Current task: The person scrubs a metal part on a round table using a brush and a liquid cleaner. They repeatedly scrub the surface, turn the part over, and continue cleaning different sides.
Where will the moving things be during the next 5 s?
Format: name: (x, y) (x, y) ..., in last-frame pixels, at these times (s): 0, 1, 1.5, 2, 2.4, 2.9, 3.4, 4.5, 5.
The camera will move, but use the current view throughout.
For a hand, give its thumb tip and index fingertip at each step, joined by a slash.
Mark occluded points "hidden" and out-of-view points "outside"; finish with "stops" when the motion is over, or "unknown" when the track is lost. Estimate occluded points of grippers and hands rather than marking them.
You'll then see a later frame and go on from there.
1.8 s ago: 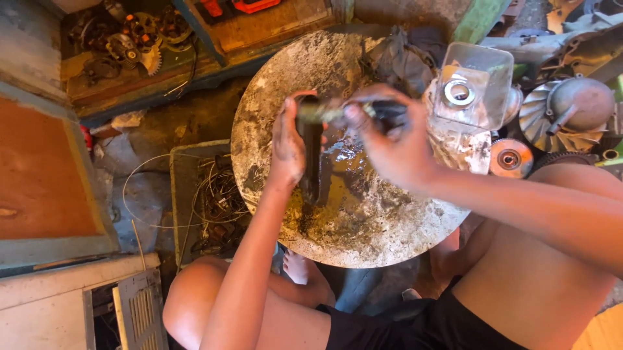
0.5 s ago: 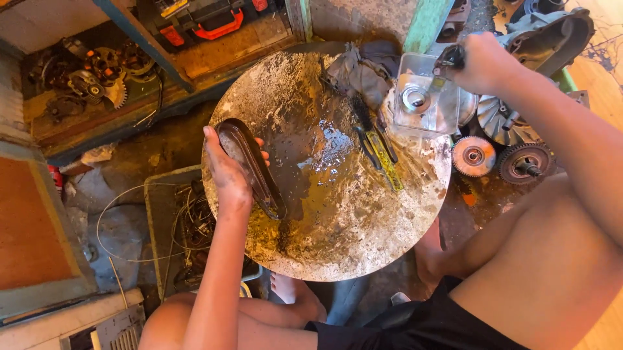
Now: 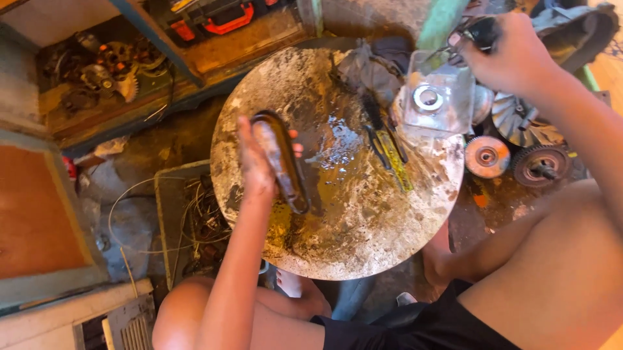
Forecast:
oblong metal cover: (280, 161) (286, 175) (280, 171) (287, 175) (280, 172) (276, 168) (269, 176) (254, 188) (259, 187)
small black-handled paintbrush: (462, 43) (313, 178) (309, 215) (309, 167) (303, 176) (292, 228) (308, 147) (309, 149) (296, 184)
left hand: (239, 117)/(278, 117) (256, 120)/(293, 129) (247, 121)/(281, 131) (265, 118)/(273, 116) (262, 122)/(280, 116) (262, 122)/(278, 116) (235, 122)/(263, 127) (229, 124)/(276, 130) (226, 132)/(270, 132)
right hand: (461, 45)/(463, 56) (314, 183)/(303, 179) (307, 221)/(298, 218) (320, 181)/(306, 174) (310, 187)/(304, 183) (307, 234)/(299, 231) (321, 150)/(315, 145) (328, 154)/(320, 156) (315, 178)/(303, 176)

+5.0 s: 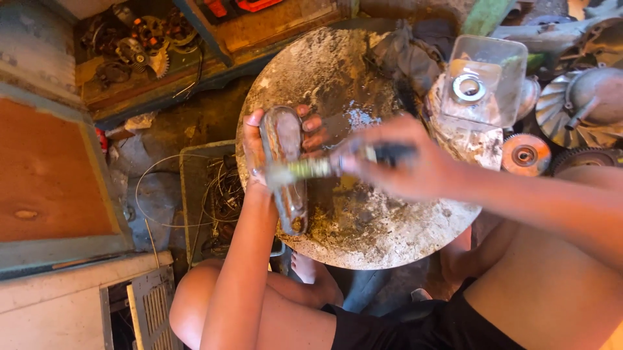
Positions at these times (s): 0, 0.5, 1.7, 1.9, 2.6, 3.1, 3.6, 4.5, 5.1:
oblong metal cover: (286, 169) (305, 167) (315, 162) (312, 169) (314, 160) (292, 156) (291, 161) (323, 158) (325, 149)
small black-handled paintbrush: (339, 163) (531, 9) (490, 101) stops
yellow wire brush with black handle: (409, 102) (409, 102) (412, 124) (409, 133) (344, 196) (341, 207) (336, 208) (349, 179) (352, 160)
left hand: (257, 111)/(301, 113) (302, 106)/(318, 134) (273, 116)/(298, 107) (273, 127)/(299, 116) (263, 132)/(287, 110) (237, 132)/(261, 110) (238, 134)/(261, 119) (276, 116)/(319, 118) (282, 115)/(301, 103)
right hand: (349, 162)/(337, 159) (521, 14)/outside (434, 170)/(424, 140) (439, 166)/(433, 132) (372, 216)/(353, 187) (362, 230)/(339, 217) (369, 234)/(357, 224) (365, 203)/(345, 187) (370, 192)/(354, 179)

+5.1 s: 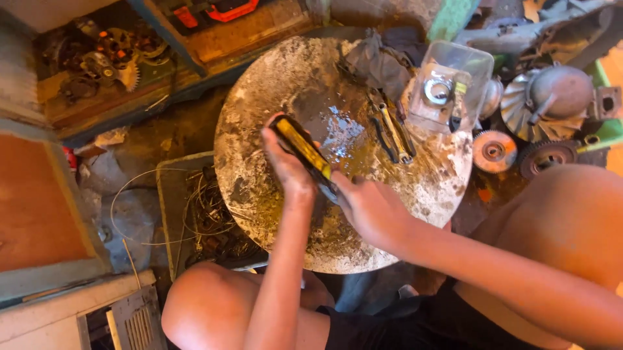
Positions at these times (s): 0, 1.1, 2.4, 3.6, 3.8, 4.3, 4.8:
oblong metal cover: (304, 157) (305, 158) (296, 161) (295, 164) (278, 152) (332, 151) (283, 153)
yellow wire brush with black handle: (328, 172) (338, 188) (327, 187) (315, 180) (322, 192) (345, 163) (336, 202)
left hand: (258, 127)/(277, 113) (265, 122)/(278, 112) (246, 129)/(294, 121) (242, 147)/(297, 134) (228, 135)/(279, 124) (289, 127)/(344, 125) (236, 131)/(292, 129)
right hand: (350, 198)/(333, 186) (361, 212)/(346, 208) (348, 205)/(336, 193) (338, 192)/(330, 196) (342, 205)/(331, 203) (362, 190)/(350, 183) (358, 217)/(346, 211)

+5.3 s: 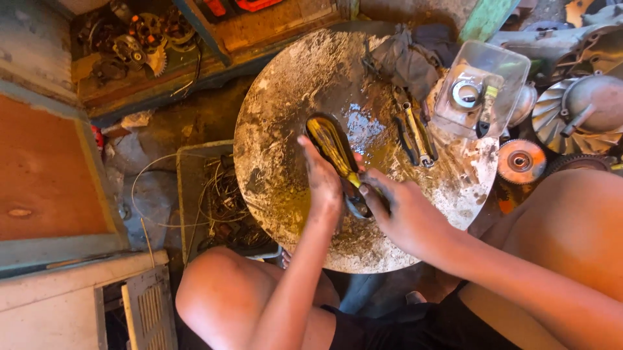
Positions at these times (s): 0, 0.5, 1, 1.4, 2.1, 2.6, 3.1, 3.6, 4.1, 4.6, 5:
oblong metal cover: (337, 165) (305, 142) (312, 152) (290, 144) (309, 145) (299, 139) (332, 154) (295, 141) (316, 160) (305, 149) (331, 164)
yellow wire brush with black handle: (354, 180) (343, 191) (344, 191) (338, 201) (340, 184) (338, 192) (351, 169) (339, 196) (343, 190) (341, 188) (351, 180)
left hand: (297, 135)/(350, 142) (262, 115)/(314, 117) (265, 127)/(318, 128) (251, 124)/(302, 122) (265, 124)/(314, 121) (256, 120)/(308, 121) (301, 126)/(342, 130) (259, 125)/(306, 121) (283, 139)/(327, 144) (267, 132)/(317, 137) (302, 143)/(340, 150)
right hand: (372, 201)/(365, 184) (360, 213)/(348, 210) (364, 213)/(350, 207) (351, 223)/(340, 215) (363, 208)/(351, 202) (356, 213)/(345, 209) (367, 188)/(356, 181) (357, 217)/(346, 215) (359, 210)/(348, 205) (359, 206)/(348, 202) (365, 198)/(356, 196)

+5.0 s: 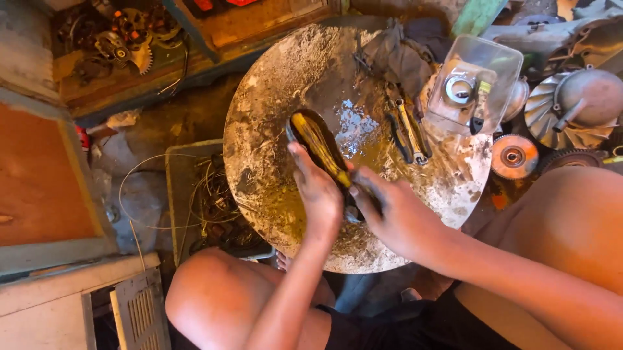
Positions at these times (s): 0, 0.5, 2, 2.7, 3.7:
oblong metal cover: (324, 163) (279, 132) (304, 125) (301, 163) (323, 162)
yellow wire brush with black handle: (345, 180) (336, 191) (349, 169) (361, 191) (375, 205)
left hand: (293, 142)/(333, 148) (252, 122)/(293, 120) (292, 118)/(320, 126) (300, 143)/(311, 169) (335, 148)/(310, 144)
right hand: (359, 199)/(350, 197) (353, 205)/(348, 199) (376, 194)/(354, 179) (390, 220)/(374, 214) (392, 217)/(385, 217)

